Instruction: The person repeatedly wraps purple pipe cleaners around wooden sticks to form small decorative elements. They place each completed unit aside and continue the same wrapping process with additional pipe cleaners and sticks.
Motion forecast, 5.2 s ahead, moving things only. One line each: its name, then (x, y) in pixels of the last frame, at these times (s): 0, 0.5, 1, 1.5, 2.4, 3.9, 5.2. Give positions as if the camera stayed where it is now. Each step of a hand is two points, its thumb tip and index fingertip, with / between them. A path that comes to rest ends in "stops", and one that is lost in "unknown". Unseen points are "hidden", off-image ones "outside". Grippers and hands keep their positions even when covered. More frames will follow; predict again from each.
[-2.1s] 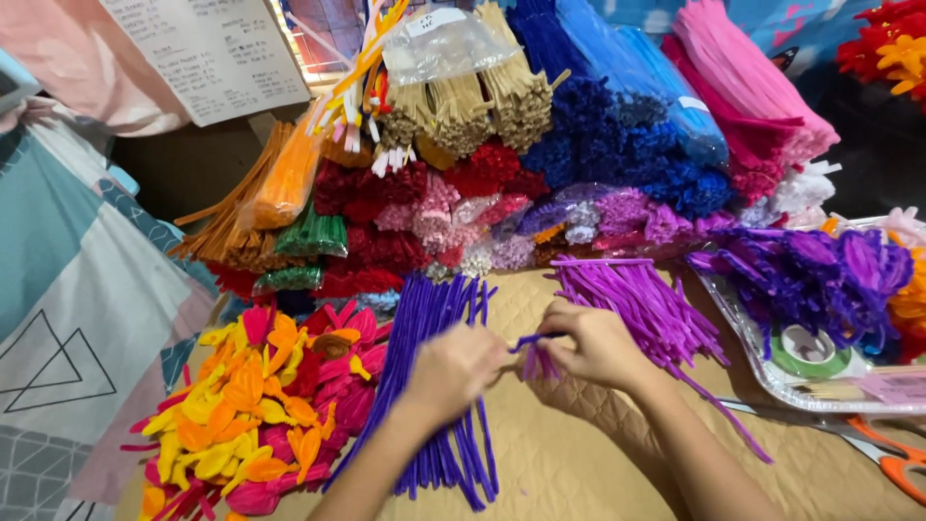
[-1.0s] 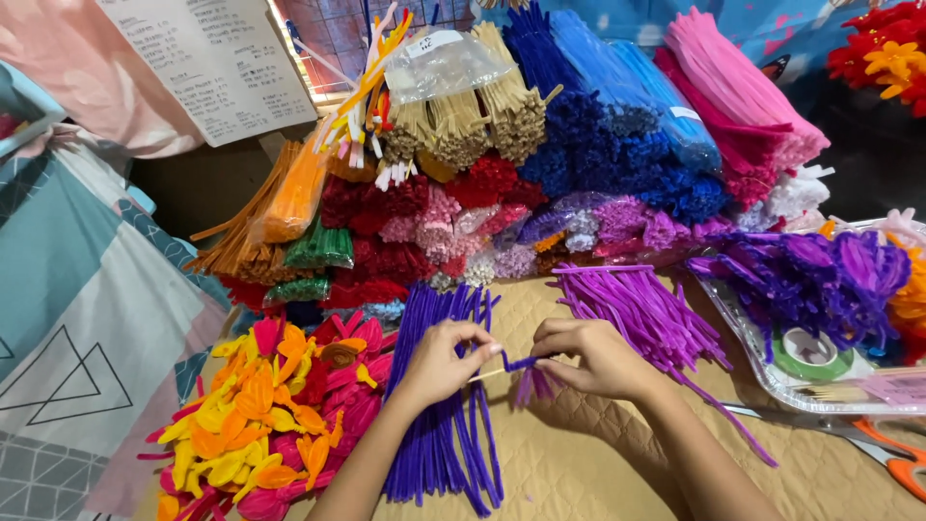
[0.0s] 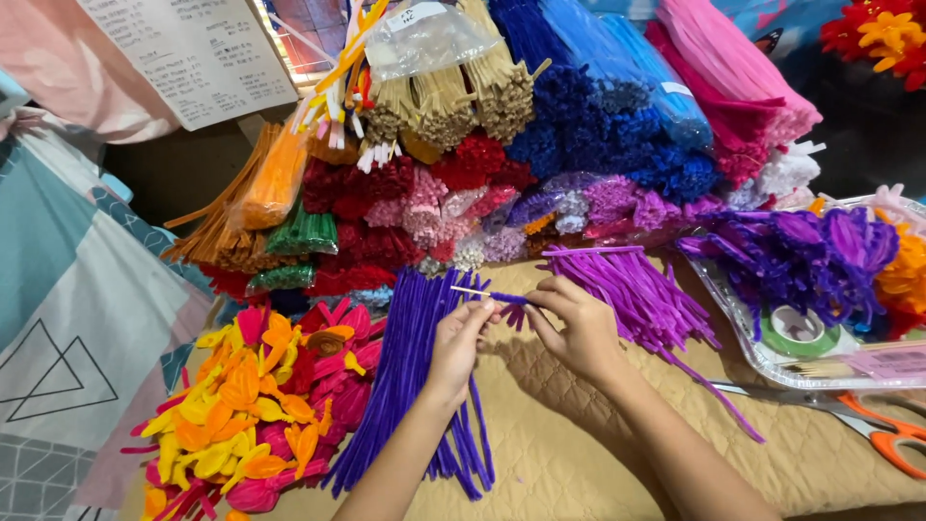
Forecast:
thin wooden stick: (489, 294) (484, 301) (533, 336) (515, 333) (534, 334) hidden hidden
purple and magenta pipe cleaner petal: (514, 308) (499, 324) (432, 286) (528, 341) (549, 353) (523, 349) (529, 358)
left hand: (490, 303)/(502, 307) (510, 306)/(507, 313) (439, 284)/(438, 278) (539, 349)/(510, 306) (522, 354)/(512, 357) (514, 328)/(512, 331) (540, 349)/(525, 325)
right hand: (529, 307)/(523, 299) (544, 312)/(535, 309) (578, 325)/(577, 333) (536, 333)/(531, 325) (557, 330)/(556, 335) (552, 320)/(553, 311) (537, 340)/(538, 345)

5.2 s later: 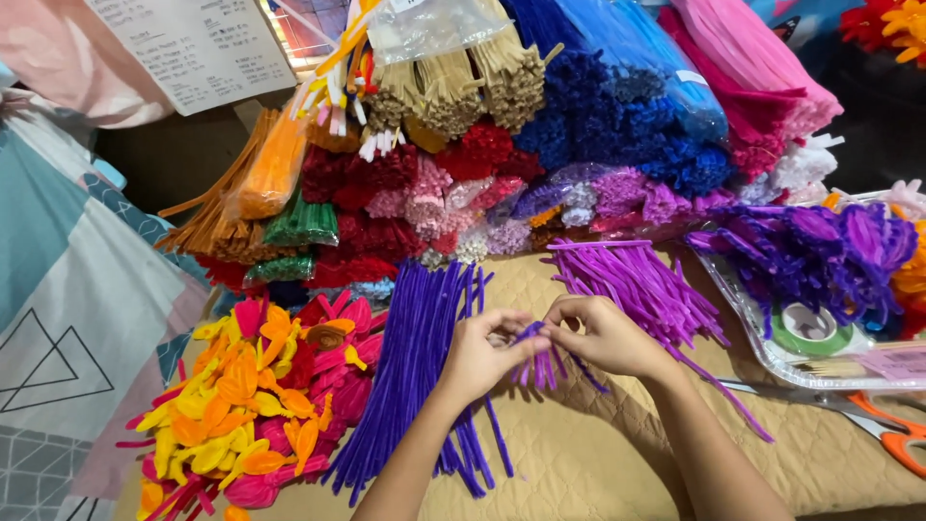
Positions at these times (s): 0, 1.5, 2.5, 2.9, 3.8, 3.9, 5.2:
thin wooden stick: hidden (534, 330) (536, 330) (520, 328) (598, 339) (594, 338) hidden
purple and magenta pipe cleaner petal: (537, 356) (535, 359) (529, 361) (527, 363) (479, 326) stops
left hand: (549, 347)/(533, 321) (562, 375)/(578, 383) (557, 377)/(566, 371) (561, 382)/(579, 398) (494, 304)/(504, 268) (487, 302)/(494, 264) (516, 311)/(530, 275)
right hand: (545, 337)/(547, 342) (544, 348)/(543, 342) (539, 344)/(533, 339) (528, 346)/(541, 349) (510, 350)/(504, 313) (501, 358)/(502, 310) (523, 330)/(516, 322)

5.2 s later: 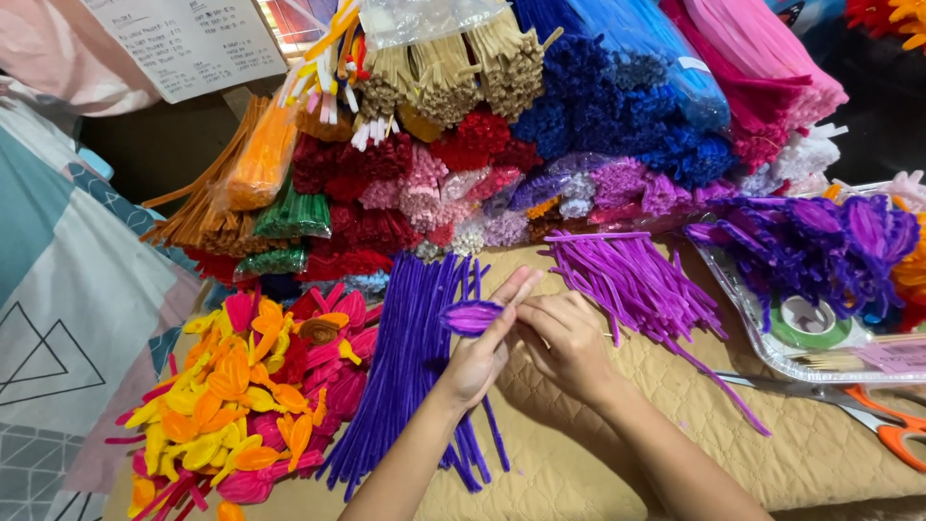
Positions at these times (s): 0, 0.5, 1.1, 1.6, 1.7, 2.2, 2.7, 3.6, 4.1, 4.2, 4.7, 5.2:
thin wooden stick: hidden hidden (509, 321) (535, 323) (536, 324) (535, 325) (534, 325) (514, 322) (511, 324) (511, 323) (561, 330) (561, 330)
purple and magenta pipe cleaner petal: (473, 317) (498, 319) (482, 358) (495, 355) (493, 358) (503, 326) (520, 309) (501, 335) (515, 339) (517, 346) (664, 274) (720, 229)
left hand: (511, 304)/(526, 267) (500, 305)/(505, 302) (505, 345)/(506, 354) (510, 357)/(502, 363) (508, 363)/(500, 368) (489, 327)/(487, 328) (504, 315)/(500, 318) (516, 335)/(517, 337) (510, 342)/(500, 339) (506, 345)/(496, 342) (490, 296)/(489, 247) (537, 307)/(541, 291)
right hand: (518, 322)/(511, 314) (536, 313)/(530, 311) (522, 346)/(520, 345) (537, 342)/(528, 350) (550, 336)/(543, 343) (521, 333)/(521, 335) (535, 319)/(537, 320) (522, 325)/(524, 320) (516, 334)/(516, 336) (514, 349)/(514, 344) (631, 267)/(634, 260) (618, 251)/(646, 242)

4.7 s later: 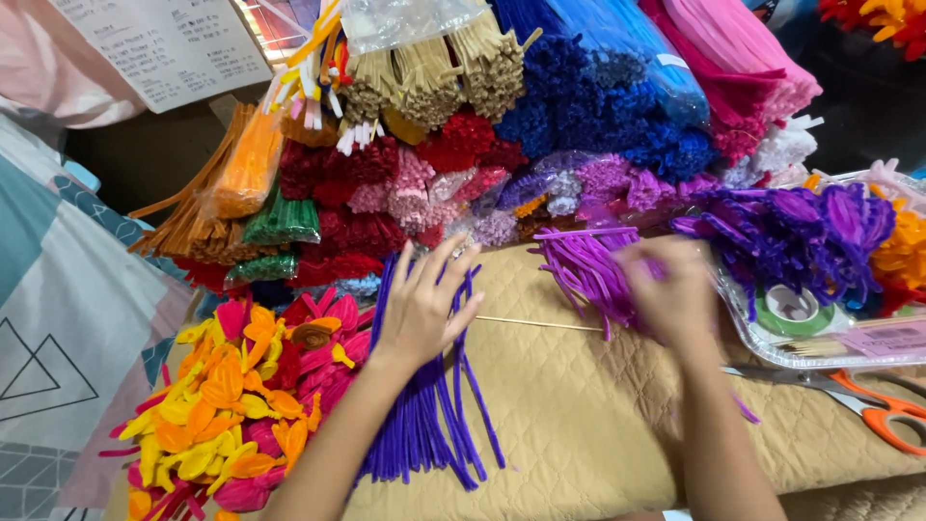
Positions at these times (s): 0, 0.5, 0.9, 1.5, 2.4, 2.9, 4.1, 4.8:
purple and magenta pipe cleaner petal: (651, 268) (705, 222) stops
pile of short magenta pipe cleaners: (600, 272) (609, 279) (556, 310) (547, 313) stops
small bunch of magenta pipe cleaners: hidden hidden hidden (522, 259) (474, 294) (480, 273) (483, 278) (481, 283)
left hand: (481, 295)/(478, 247) (528, 305)/(531, 288) (513, 311)/(518, 295) (510, 290)/(516, 269) (447, 268)/(451, 265) (425, 261)/(431, 258) (467, 276)/(467, 273) (465, 275)/(468, 275)
right hand: (620, 262)/(622, 255) (608, 247)/(635, 237) (548, 292)/(549, 285) (545, 289)/(537, 282) (501, 330)/(499, 324) (546, 289)/(534, 283) (514, 309)/(522, 292) (521, 306)/(519, 305)

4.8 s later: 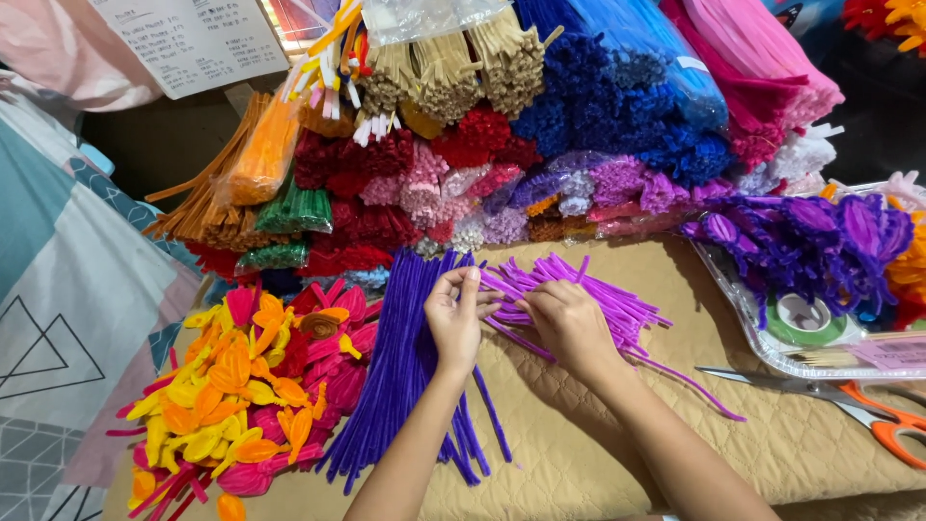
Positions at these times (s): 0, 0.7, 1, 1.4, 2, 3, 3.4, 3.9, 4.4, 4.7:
small bunch of magenta pipe cleaners: (489, 281) (507, 287) (503, 290) (485, 286) (464, 290) (440, 281) (436, 280) (445, 286) (499, 301) (488, 302)
left hand: (473, 272)/(476, 272) (504, 288)/(511, 281) (496, 279)/(513, 278) (485, 272)/(494, 303) (478, 276)/(480, 297) (445, 263)/(446, 259) (448, 259)/(443, 260) (466, 268)/(463, 271) (541, 301)/(533, 291) (526, 295)/(522, 289)
right hand: (528, 305)/(526, 304) (558, 286)/(555, 281) (523, 316)/(540, 314) (525, 326)/(535, 326) (516, 328)/(524, 331) (546, 289)/(548, 270) (538, 304)/(533, 294) (579, 265)/(571, 242) (536, 311)/(535, 272) (532, 299)/(534, 261)

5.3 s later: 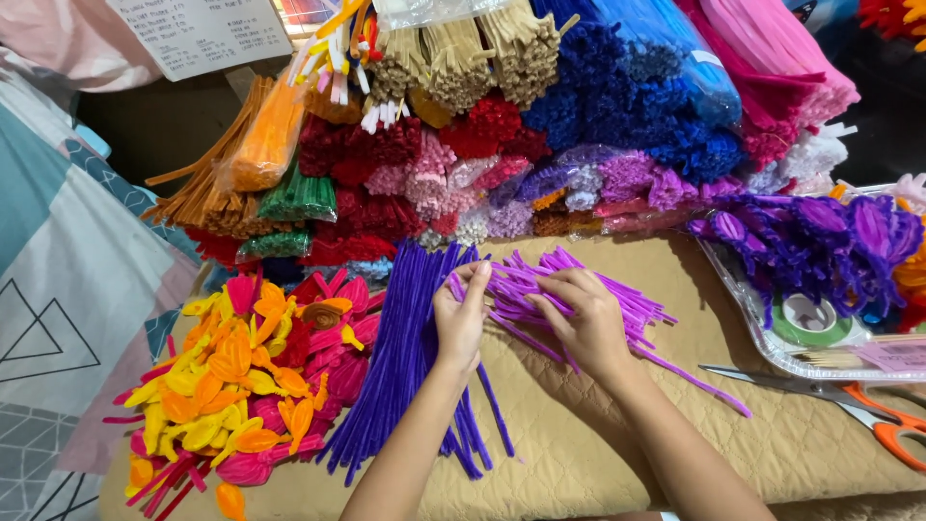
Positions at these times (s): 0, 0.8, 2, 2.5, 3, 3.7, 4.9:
small bunch of magenta pipe cleaners: (462, 285) (493, 288) (441, 275) (430, 274) (500, 298) (455, 290) (505, 287)
left hand: (488, 267)/(488, 271) (491, 260)/(512, 270) (468, 258)/(473, 253) (453, 252)/(456, 252) (543, 295)/(534, 286) (487, 267)/(483, 267) (519, 282)/(514, 280)
right hand: (532, 299)/(535, 284) (517, 309)/(512, 305) (523, 312)/(521, 309) (562, 289)/(555, 282) (539, 301)/(554, 255) (523, 309)/(521, 304) (533, 305)/(532, 300)

